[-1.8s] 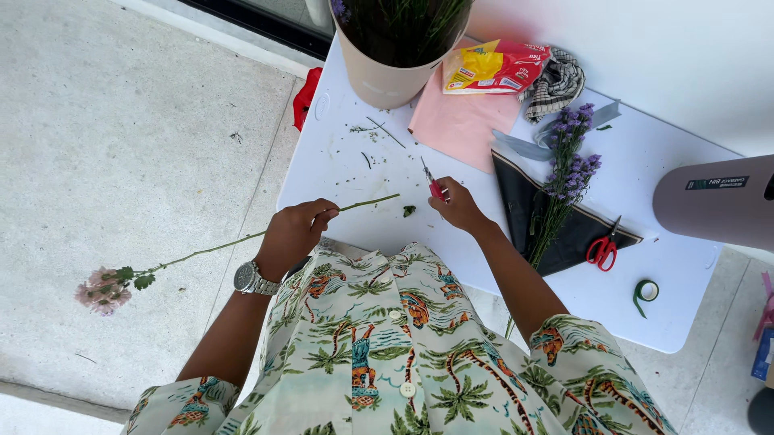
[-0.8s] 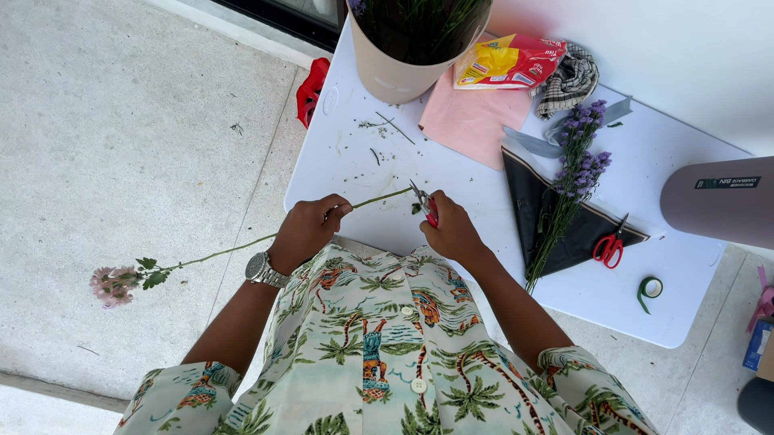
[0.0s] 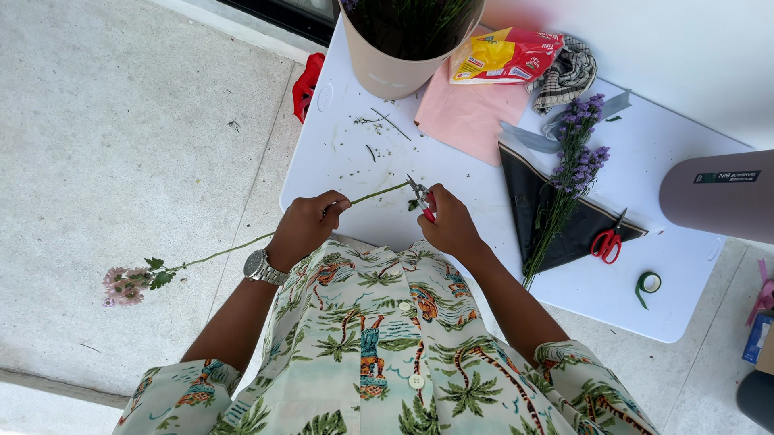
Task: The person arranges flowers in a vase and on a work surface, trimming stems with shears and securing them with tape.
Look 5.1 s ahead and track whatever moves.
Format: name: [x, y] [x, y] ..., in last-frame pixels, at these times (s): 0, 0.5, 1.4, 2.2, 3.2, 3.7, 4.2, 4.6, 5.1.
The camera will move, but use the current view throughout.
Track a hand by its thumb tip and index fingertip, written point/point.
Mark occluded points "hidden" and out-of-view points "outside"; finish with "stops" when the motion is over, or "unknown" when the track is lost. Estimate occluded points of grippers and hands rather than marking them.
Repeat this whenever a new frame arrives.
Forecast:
pink chrysanthemum stem: [236, 248] [232, 248] [229, 245] [226, 253] [344, 186] [534, 150] [566, 183] [615, 117] [615, 117]
red-handled pruning shears: [424, 201] [423, 200] [421, 202] [427, 192] [431, 175] stops
left hand: [341, 203]/[345, 209] [340, 204]/[345, 209] [335, 209]/[345, 198] [338, 214]/[346, 204] [487, 260]/[509, 250] [573, 231]/[574, 230] [547, 212]/[544, 202] [540, 233]/[546, 223] [414, 202]/[418, 198]
right hand: [424, 219]/[429, 196] [422, 219]/[427, 196] [421, 220]/[422, 204] [421, 200]/[444, 184] [518, 232]/[514, 229] [566, 301]/[557, 295] [536, 294]/[538, 294] [535, 294]/[541, 282] [510, 233]/[507, 228]

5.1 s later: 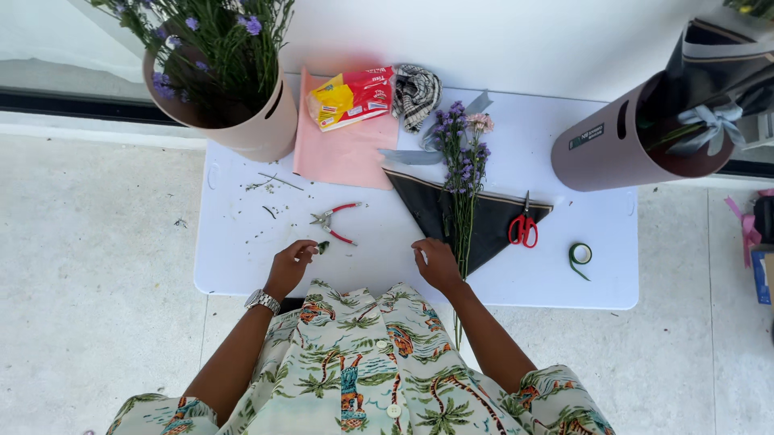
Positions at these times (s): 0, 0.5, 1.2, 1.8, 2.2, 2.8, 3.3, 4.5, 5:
left hand: [310, 248]/[316, 243] [241, 235]/[249, 232] [183, 59]/[165, 46] [169, 56]/[157, 51] [161, 78]/[134, 34] [139, 63]/[139, 64] [115, 44]/[106, 13] [156, 17]/[147, 9] [123, 34]/[140, 36]
right hand: [415, 250]/[411, 246] [286, 241]/[283, 241] [210, 82]/[206, 78] [186, 83]/[193, 76] [162, 83]/[186, 100] [203, 89]/[223, 88] [175, 82]/[191, 92] [199, 85]/[223, 98] [185, 83]/[211, 92]

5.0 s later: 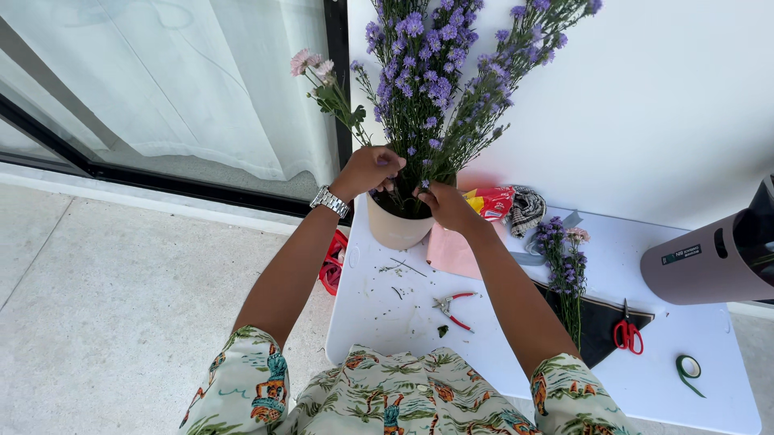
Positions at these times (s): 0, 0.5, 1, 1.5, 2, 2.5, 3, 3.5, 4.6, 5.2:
long purple aster bunch: hidden [411, 93] [401, 90] [269, 133] [303, 249] [278, 144] [265, 173] [229, 176] [219, 240] [290, 378]
left hand: [400, 162]/[399, 163] [401, 153]/[399, 128] [382, 143]/[375, 128] [358, 204]/[337, 204] [381, 213]/[383, 195] [371, 173]/[376, 169] [378, 187]/[381, 181] [357, 176]/[361, 168] [341, 174]/[339, 170] [382, 321]/[381, 317]
right hand: [418, 194]/[430, 201] [408, 176]/[405, 168] [396, 204]/[399, 171] [402, 199]/[395, 194] [406, 207]/[397, 198] [413, 195]/[408, 190] [411, 208]/[413, 182] [417, 204]/[413, 183] [421, 191]/[413, 181] [480, 247]/[473, 235]

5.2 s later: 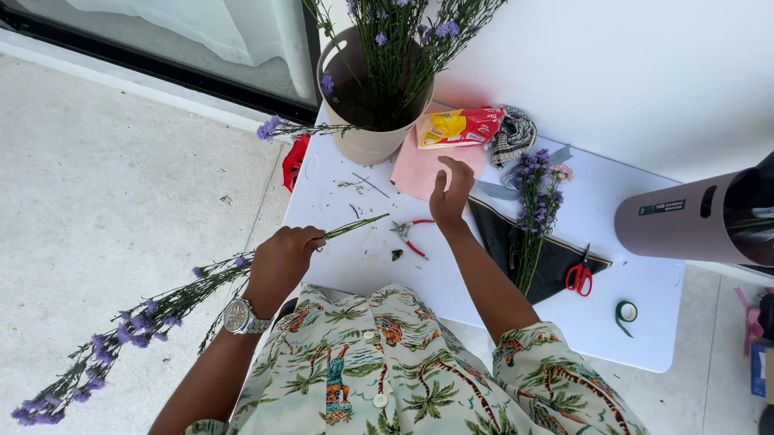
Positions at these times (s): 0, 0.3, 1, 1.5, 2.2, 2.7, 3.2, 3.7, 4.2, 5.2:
long purple aster bunch: [206, 290] [227, 283] [258, 248] [270, 246] [244, 251] [212, 256] [238, 240] [244, 252] [244, 262] [204, 302]
black-and-white checked cloth: [513, 134] [509, 133] [582, 140] [385, 228] [364, 194] [376, 233] [387, 223] [399, 221] [390, 215] [553, 112]
left hand: [319, 241]/[319, 236] [312, 256]/[317, 250] [350, 227]/[353, 224] [379, 229]/[378, 228] [355, 241]/[354, 236] [347, 238]/[349, 235] [367, 254]/[358, 208] [362, 228]/[375, 220] [362, 237]/[369, 234] [305, 258]/[305, 262]
right hand: [444, 171]/[439, 156] [501, 150]/[531, 128] [615, 156]/[646, 136] [383, 272]/[380, 198] [366, 255]/[353, 228] [408, 239]/[390, 190] [394, 229]/[411, 215] [403, 230]/[397, 199] [374, 271]/[371, 216] [600, 71]/[596, 81]

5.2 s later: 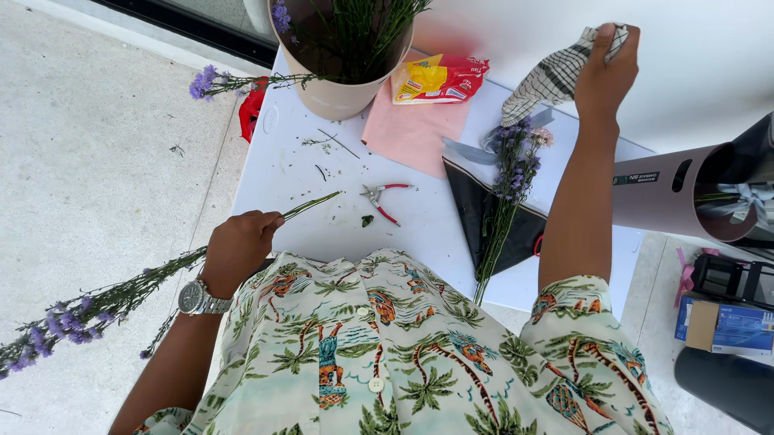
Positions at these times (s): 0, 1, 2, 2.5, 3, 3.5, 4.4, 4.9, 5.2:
red-handled pruning shears: [382, 198] [394, 198] [386, 201] [380, 202] [372, 210] [376, 212] [406, 207] [420, 205] [420, 205]
long purple aster bunch: [163, 272] [206, 264] [204, 281] [201, 290] [203, 302] [206, 301] [225, 240] [340, 216] [424, 189]
black-and-white checked cloth: [560, 73] [499, 105] stops
left hand: [276, 223]/[277, 226] [289, 212]/[296, 208] [294, 221]/[306, 217] [294, 225]/[306, 221] [297, 230]/[308, 226] [300, 231]/[311, 227] [334, 199]/[337, 193] [452, 268]/[478, 259] [476, 268]/[474, 255]
right hand: [613, 25]/[604, 36] [408, 217]/[389, 194] [374, 210]/[385, 196] [368, 208]/[382, 196] [363, 211]/[373, 208] [366, 210]/[376, 210] [354, 197]/[349, 177] [472, 229]/[467, 224] [517, 275]/[511, 269]

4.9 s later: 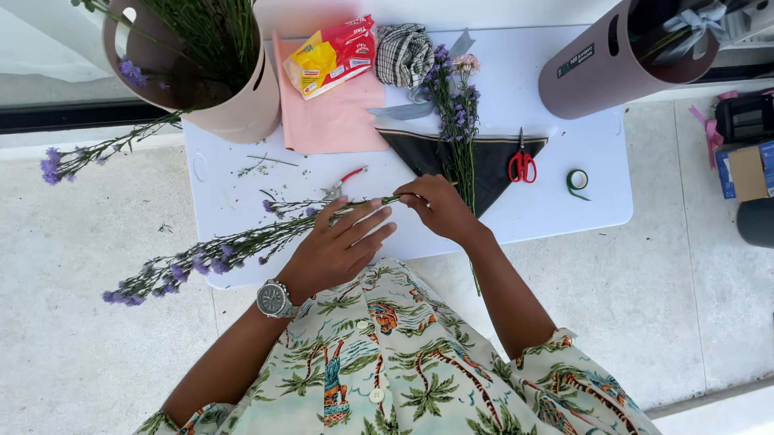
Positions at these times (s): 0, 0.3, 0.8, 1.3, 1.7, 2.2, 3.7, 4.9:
long purple aster bunch: [254, 242] [353, 177] [416, 106] [275, 126] [280, 120] [423, 79] [460, 98] [441, 132]
black-and-white checked cloth: [404, 54] [404, 54] [404, 54] [402, 50] [422, 44] [424, 214] [494, 78] [494, 78]
grey-blue ribbon: [408, 110] [408, 110] [408, 110] [408, 110] [408, 110] [408, 110] [408, 110] [389, 62]
left hand: [381, 244]/[398, 226] [426, 230]/[424, 218] [447, 182]/[451, 174] [368, 200]/[365, 213] [368, 177]/[357, 207] [447, 152]/[452, 147] [481, 153]/[476, 154] [372, 42]/[371, 42]
right hand: [399, 197]/[395, 193] [480, 218]/[473, 214] [441, 219]/[436, 207] [394, 84]/[400, 34] [435, 35]/[458, 24] [417, 202]/[436, 158] [512, 120]/[505, 127] [458, 217]/[468, 210]

